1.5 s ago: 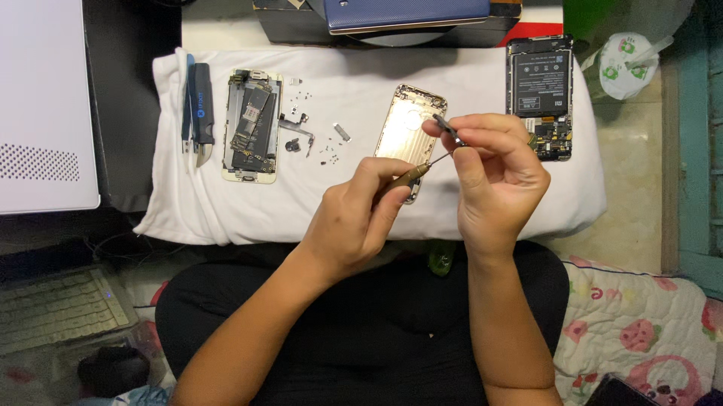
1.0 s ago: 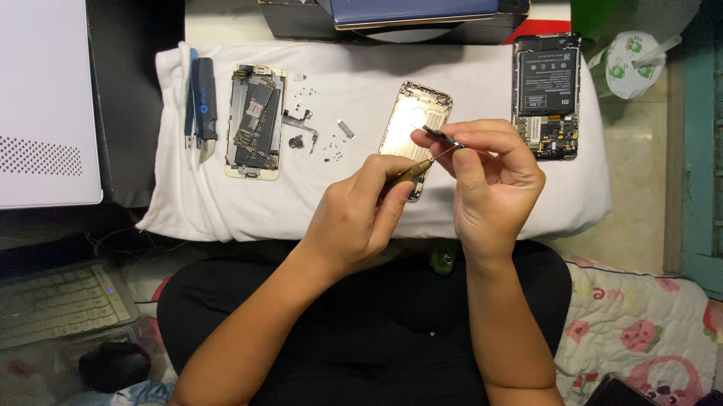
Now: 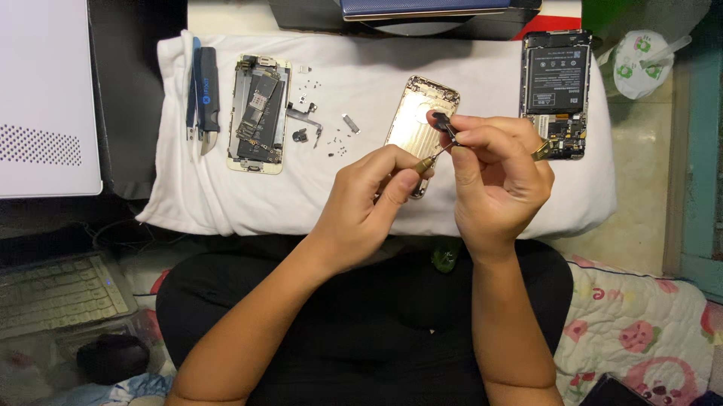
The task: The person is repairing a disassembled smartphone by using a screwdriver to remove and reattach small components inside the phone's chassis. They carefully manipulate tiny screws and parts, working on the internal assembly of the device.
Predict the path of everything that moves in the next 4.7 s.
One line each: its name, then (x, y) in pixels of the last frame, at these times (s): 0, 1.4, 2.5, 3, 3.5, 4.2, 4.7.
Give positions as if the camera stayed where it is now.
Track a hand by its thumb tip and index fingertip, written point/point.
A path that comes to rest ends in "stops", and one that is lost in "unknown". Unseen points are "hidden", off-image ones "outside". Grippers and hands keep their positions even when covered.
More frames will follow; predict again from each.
brass precision screwdriver: (416, 170) (422, 182) (421, 186) (413, 188) (414, 191) (417, 186) (421, 183)
small black phone component: (443, 123) (438, 145) (432, 152) stops
left hand: (413, 172)/(418, 184) (421, 183)/(426, 183) (419, 178)/(436, 197) (429, 197)/(422, 185) (412, 170)/(424, 197) (427, 193)/(422, 188) (424, 185)/(432, 188)
right hand: (458, 140)/(461, 138) (455, 145)/(459, 158) (445, 154)/(453, 164) stops

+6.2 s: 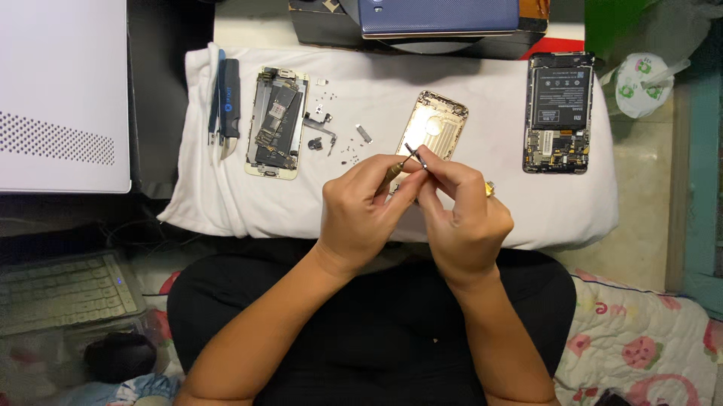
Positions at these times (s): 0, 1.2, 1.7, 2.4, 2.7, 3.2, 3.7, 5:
brass precision screwdriver: (391, 173) (399, 162) (400, 154) (401, 153) (408, 157) (411, 160) (401, 159) (354, 142)
small black phone component: (416, 156) (409, 145) (405, 141) (413, 138) (413, 139) (415, 141) hidden (459, 141)
left hand: (420, 171)/(415, 165) (410, 165)/(405, 159) (410, 163)/(397, 160) (415, 157)/(405, 155) (415, 160)/(409, 157) (411, 163)/(404, 164) (408, 168)/(402, 158) (352, 155)/(342, 149)
right hand: (436, 165)/(436, 167) (418, 164)/(425, 168) (410, 158)/(421, 155) (422, 153)/(428, 152) (425, 159)/(432, 150) (432, 163)/(438, 151) (413, 163)/(441, 125) (466, 146)/(466, 139)

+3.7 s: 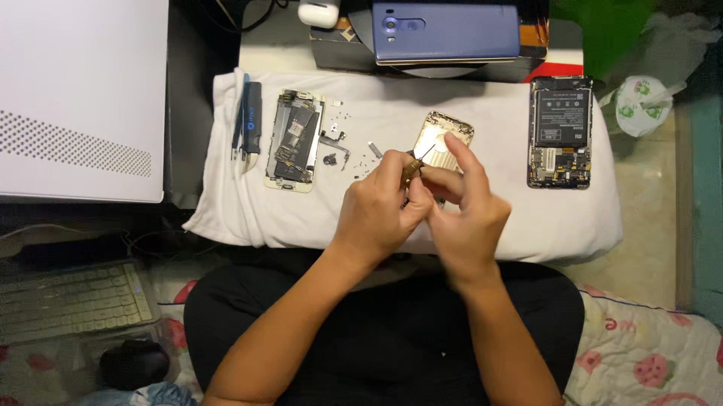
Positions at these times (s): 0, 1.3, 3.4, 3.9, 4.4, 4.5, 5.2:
brass precision screwdriver: (409, 173) (364, 157) hidden hidden hidden (361, 245) (410, 186)
small black phone component: hidden (464, 157) (455, 173) (446, 164) (443, 178) (439, 178) (434, 183)
left hand: (415, 181)/(410, 172) (363, 169)/(353, 164) unknown
right hand: (421, 176)/(447, 142) (470, 161)/(470, 154) (462, 173)/(462, 156) (455, 165)/(456, 148) (449, 179)/(452, 161) (442, 184)/(448, 165) (436, 189)/(443, 171)

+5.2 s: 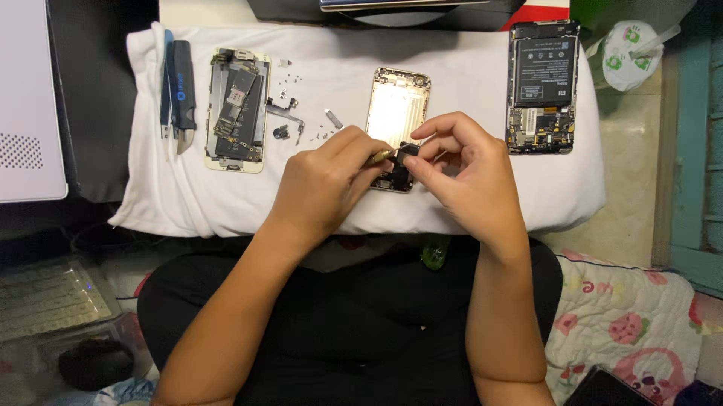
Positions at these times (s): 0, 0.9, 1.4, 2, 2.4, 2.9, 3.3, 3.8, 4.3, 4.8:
brass precision screwdriver: (378, 157) (381, 164) (383, 168) (379, 170) (379, 172) (376, 169) (366, 160) (377, 164) (260, 88) (219, 113)
small black phone component: (406, 152) (403, 164) (404, 170) (403, 172) (405, 171) (403, 174) (405, 173) (404, 174) (401, 167) (403, 166)
left hand: (384, 162)/(381, 155) (385, 175)/(377, 161) (387, 180)/(380, 164) (388, 177)/(375, 171) (391, 178)/(381, 170) (388, 176)/(383, 170) (382, 165)/(372, 171) (389, 173)/(378, 162) (246, 106)/(272, 100) (207, 85)/(210, 52)
right hand: (408, 160)/(415, 139) (421, 167)/(415, 149) (422, 167)/(406, 154) (411, 172)/(405, 161) (404, 177)/(407, 164) (408, 197)/(407, 167) (401, 200)/(408, 166) (399, 197)/(406, 164) (403, 189)/(404, 160) (403, 187)/(404, 159)

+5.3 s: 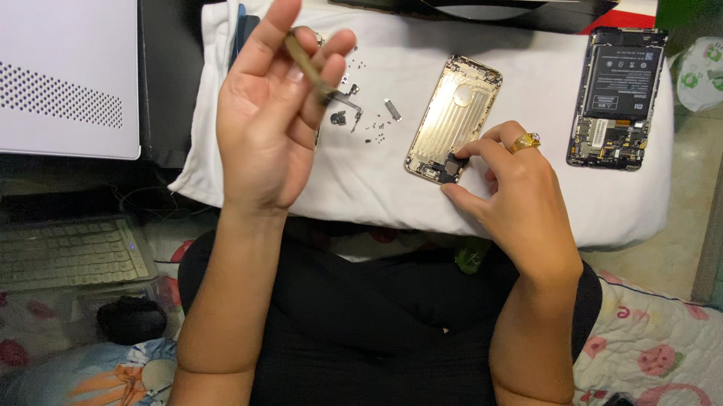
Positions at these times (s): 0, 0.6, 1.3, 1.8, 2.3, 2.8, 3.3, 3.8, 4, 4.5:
brass precision screwdriver: (307, 68) (328, 82) (343, 88) (346, 76) (353, 77) (357, 79) (373, 90) (414, 119) stops
left hand: (308, 69)/(296, 8) (361, 88)/(381, 74) (375, 96)/(389, 102) (366, 94)/(359, 65) (370, 95)/(363, 72) (375, 93)/(367, 77) (390, 103)/(386, 81) (435, 133)/(420, 116) (428, 130)/(416, 111) (428, 130)/(415, 107)
right hand: (452, 187)/(458, 158) (450, 189)/(458, 158) (448, 189)/(457, 157) (448, 190)/(456, 158) (448, 190)/(457, 158) (448, 190)/(457, 158) (447, 190)/(457, 159) (445, 185)/(461, 157) (446, 172)/(462, 159) (447, 168)/(461, 165)

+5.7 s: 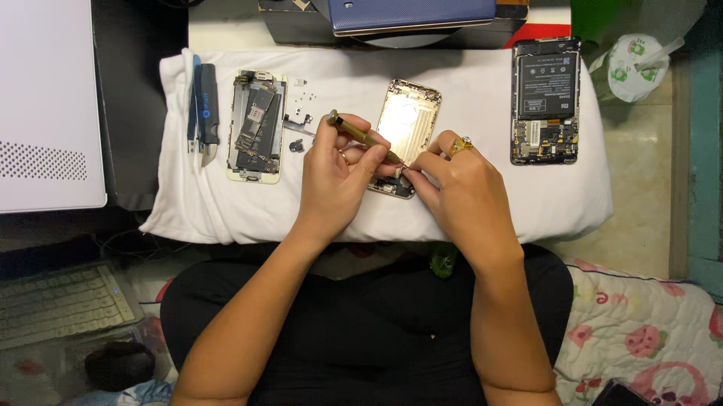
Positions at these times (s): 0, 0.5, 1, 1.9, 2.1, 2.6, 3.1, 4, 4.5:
brass precision screwdriver: (364, 138) (363, 138) (363, 139) (351, 131) (351, 132) (375, 147) (379, 148) (362, 137) (360, 133)
left hand: (379, 147)/(366, 130) (379, 146)/(366, 129) (379, 145)/(367, 128) (367, 141)/(351, 124) (367, 141)/(351, 124) (384, 165)/(362, 127) (384, 163)/(371, 131) (376, 151)/(343, 102) (376, 147)/(342, 95)
right hand: (409, 172)/(418, 176) (410, 171)/(419, 176) (410, 171)/(419, 176) (406, 190)/(418, 171) (400, 212)/(416, 173) (394, 201)/(405, 169) stops

